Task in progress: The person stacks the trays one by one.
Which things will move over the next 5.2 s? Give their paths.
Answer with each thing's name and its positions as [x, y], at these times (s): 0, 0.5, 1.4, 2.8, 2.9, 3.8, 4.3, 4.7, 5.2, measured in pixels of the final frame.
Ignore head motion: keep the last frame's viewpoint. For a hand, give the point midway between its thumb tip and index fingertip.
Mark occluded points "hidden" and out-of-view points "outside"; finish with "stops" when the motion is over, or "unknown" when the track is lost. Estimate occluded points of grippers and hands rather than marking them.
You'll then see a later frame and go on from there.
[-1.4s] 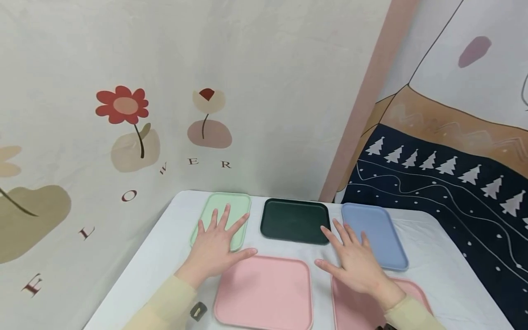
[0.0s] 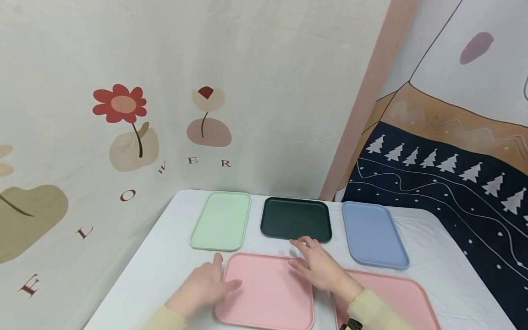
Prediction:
pink tray: [266, 291] [265, 291] [265, 290] [270, 278] [270, 277] [283, 268] [286, 265] [288, 263] [295, 263]
left hand: [221, 270] [212, 278] [215, 278] [226, 248] [227, 246] [235, 243] [237, 245] [240, 239] [248, 232]
right hand: [283, 252] [285, 260] [288, 261] [304, 263] [304, 264] [316, 263] [320, 261] [322, 264] [331, 271]

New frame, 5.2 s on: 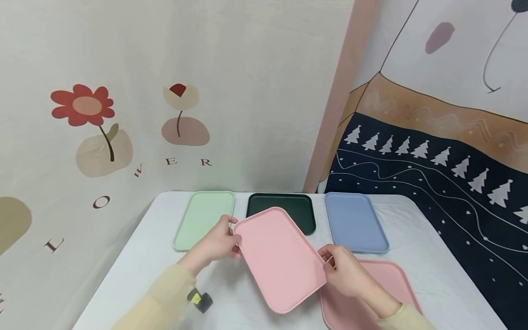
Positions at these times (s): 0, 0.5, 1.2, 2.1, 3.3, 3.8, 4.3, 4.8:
pink tray: [280, 258] [284, 258] [280, 264] [273, 282] [271, 288] stops
left hand: [232, 231] [238, 226] [243, 226] [246, 240] [240, 248] [240, 240] [249, 234] [265, 239]
right hand: [315, 263] [317, 271] [308, 286] [301, 311] [298, 323] [304, 301] [325, 279] [342, 263]

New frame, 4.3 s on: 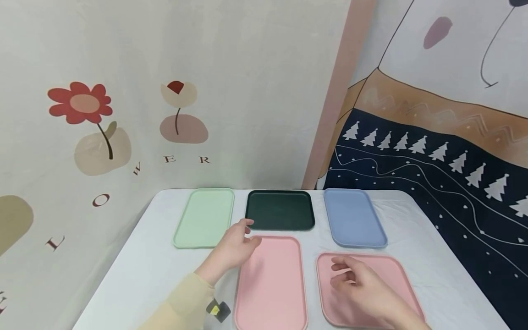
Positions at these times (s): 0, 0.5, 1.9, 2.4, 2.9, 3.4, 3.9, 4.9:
pink tray: [370, 290] [370, 290] [370, 290] [373, 292] [371, 292] [369, 286] [361, 281] [329, 278]
left hand: [249, 231] [264, 236] [319, 289] [318, 292] [317, 295] [309, 279] [299, 262] [280, 234]
right hand: [325, 274] [341, 258] [371, 254] [369, 259] [369, 259] [374, 256] [375, 257] [360, 279]

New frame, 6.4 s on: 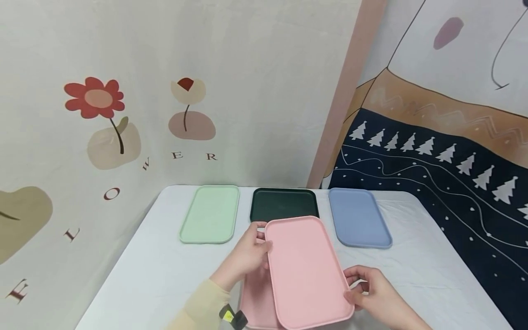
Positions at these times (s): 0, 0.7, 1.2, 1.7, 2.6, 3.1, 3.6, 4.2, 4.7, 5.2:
pink tray: [307, 270] [288, 273] [281, 275] [278, 277] [278, 277] [277, 278] [277, 278] [285, 280] stops
left hand: [262, 235] [253, 235] [249, 237] [245, 241] [244, 240] [243, 242] [244, 243] [248, 236] [258, 225] [271, 213]
right hand: [337, 288] [316, 295] [308, 301] [303, 303] [301, 302] [301, 301] [302, 301] [308, 287] [326, 262] [347, 237]

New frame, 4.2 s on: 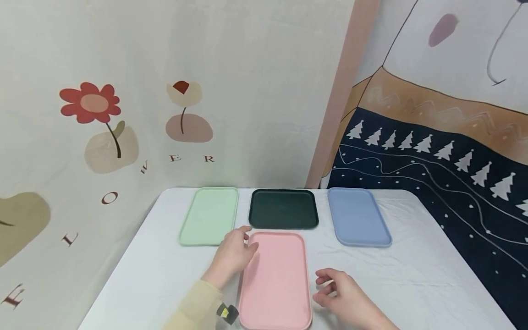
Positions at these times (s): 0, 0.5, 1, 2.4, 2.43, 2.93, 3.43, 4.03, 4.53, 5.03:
left hand: [247, 237] [256, 227] [269, 214] [309, 203] [310, 203] [316, 204] [319, 203] [325, 216] stops
right hand: [308, 287] [324, 262] [346, 237] [376, 205] [377, 205] [379, 207] [379, 216] [378, 221] unknown

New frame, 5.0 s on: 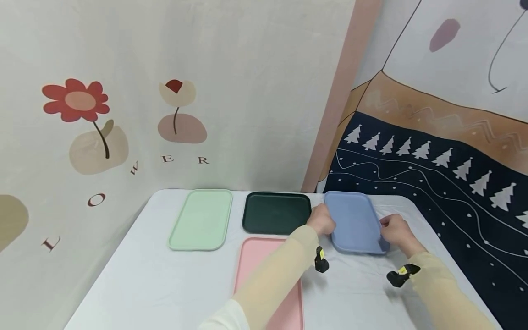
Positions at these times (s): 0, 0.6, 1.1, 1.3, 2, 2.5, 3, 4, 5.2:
blue tray: [355, 222] [357, 215] [352, 213] [347, 214] [331, 217] [318, 224] [304, 238] [277, 274] [268, 286]
left hand: [322, 222] [322, 217] [317, 214] [313, 213] [295, 207] [279, 203] [264, 212] [241, 244] [232, 254]

